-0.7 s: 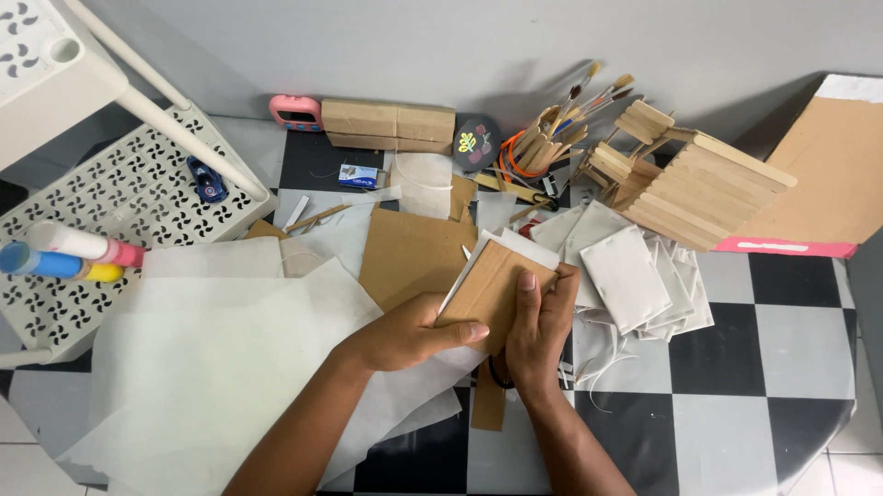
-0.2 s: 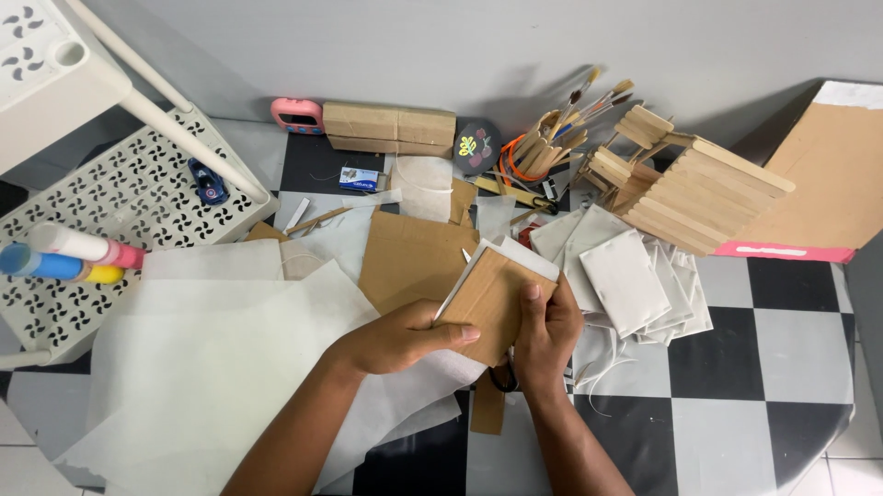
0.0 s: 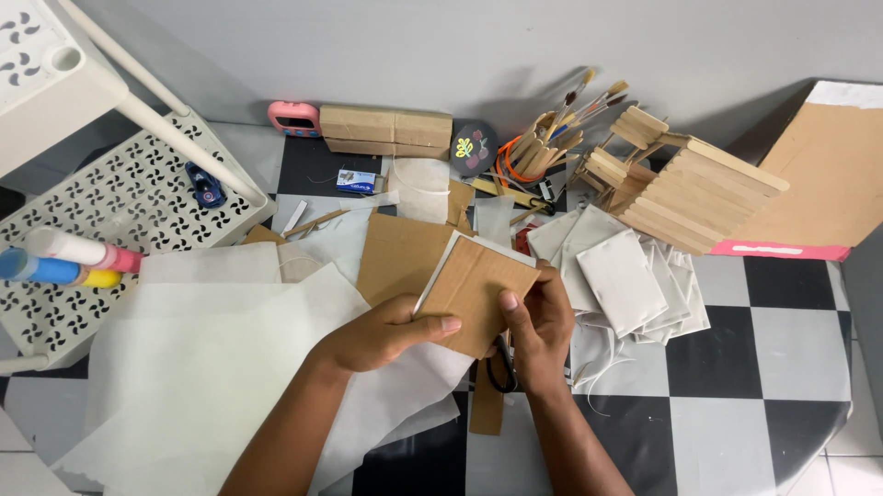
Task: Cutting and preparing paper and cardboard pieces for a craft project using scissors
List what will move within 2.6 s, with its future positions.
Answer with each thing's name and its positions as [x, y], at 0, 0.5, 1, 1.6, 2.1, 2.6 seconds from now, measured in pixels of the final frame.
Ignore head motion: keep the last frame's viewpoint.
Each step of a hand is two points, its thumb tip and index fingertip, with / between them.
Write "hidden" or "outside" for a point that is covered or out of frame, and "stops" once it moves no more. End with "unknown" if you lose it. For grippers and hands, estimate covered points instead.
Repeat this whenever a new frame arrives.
small brown cardboard rectangle: [476, 293] [460, 302] [463, 303] [451, 305] [430, 296] [419, 304]
cut piece of white paper: [499, 251] [481, 257] [483, 257] [436, 255] [442, 268] [438, 282]
left hand: [460, 318]/[482, 329] [445, 309]/[448, 304] [448, 296]/[465, 279] [472, 311]/[488, 306] [449, 333]/[459, 321] [400, 309]/[391, 293]
right hand: [511, 290]/[514, 291] [482, 305]/[496, 315] [490, 301]/[500, 308] [470, 306]/[461, 299] [485, 287]/[465, 306] [484, 296]/[491, 321]

